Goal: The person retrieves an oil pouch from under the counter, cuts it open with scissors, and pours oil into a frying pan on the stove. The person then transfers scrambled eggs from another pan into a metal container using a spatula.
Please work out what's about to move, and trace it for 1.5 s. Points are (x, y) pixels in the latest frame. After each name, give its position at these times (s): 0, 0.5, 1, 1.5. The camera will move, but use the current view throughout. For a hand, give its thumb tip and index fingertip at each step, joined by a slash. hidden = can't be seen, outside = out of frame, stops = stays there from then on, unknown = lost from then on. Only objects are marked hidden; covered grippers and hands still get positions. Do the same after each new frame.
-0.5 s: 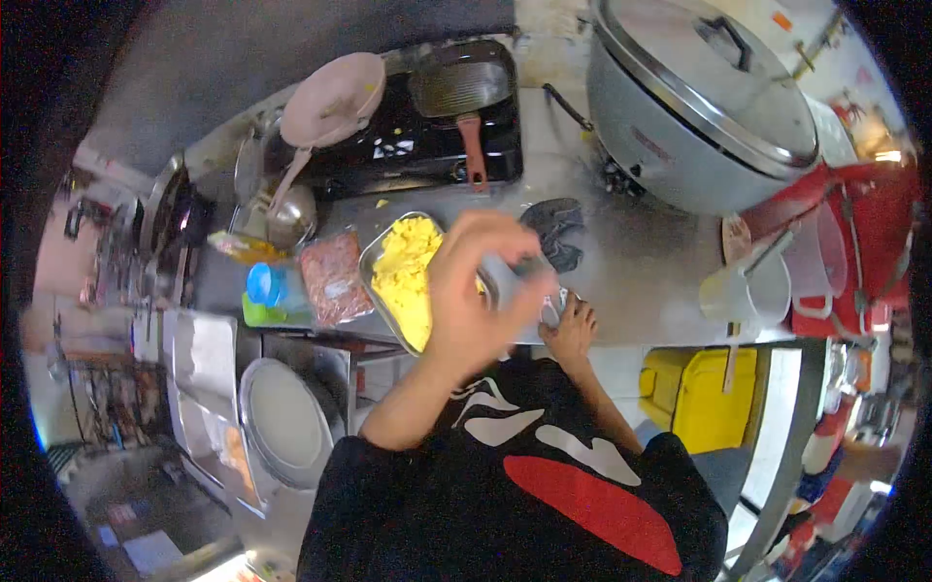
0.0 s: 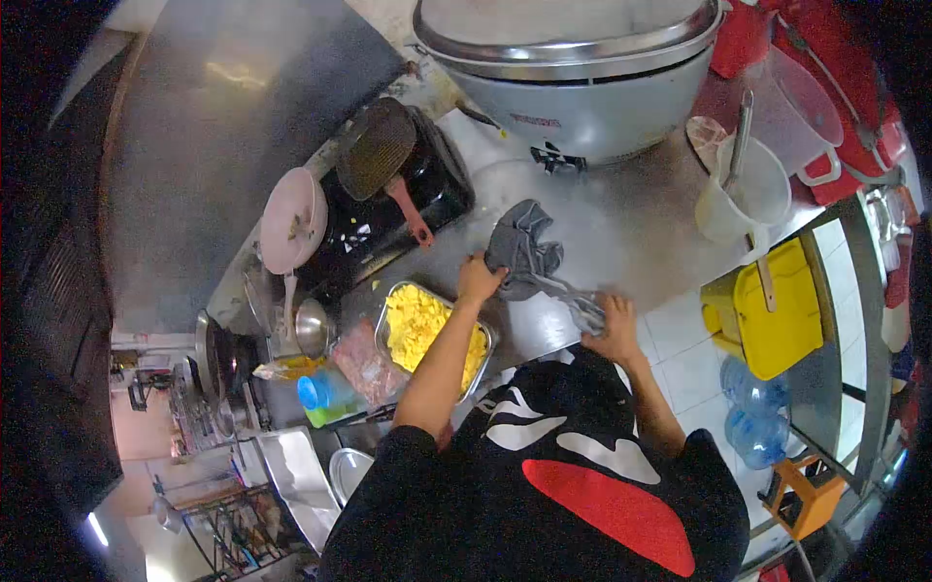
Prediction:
dark gray cloth: (521, 247) (515, 247) (502, 260) (475, 271)
metal kitchen scissors: (577, 303) (586, 301) (595, 300) (544, 283)
left hand: (501, 266)/(485, 255) (483, 242)/(473, 237) (472, 256)/(459, 249) (398, 379)/(406, 376)
right hand: (586, 334)/(600, 294) (601, 338)/(605, 302) (613, 330)/(617, 289) (498, 308)/(501, 293)

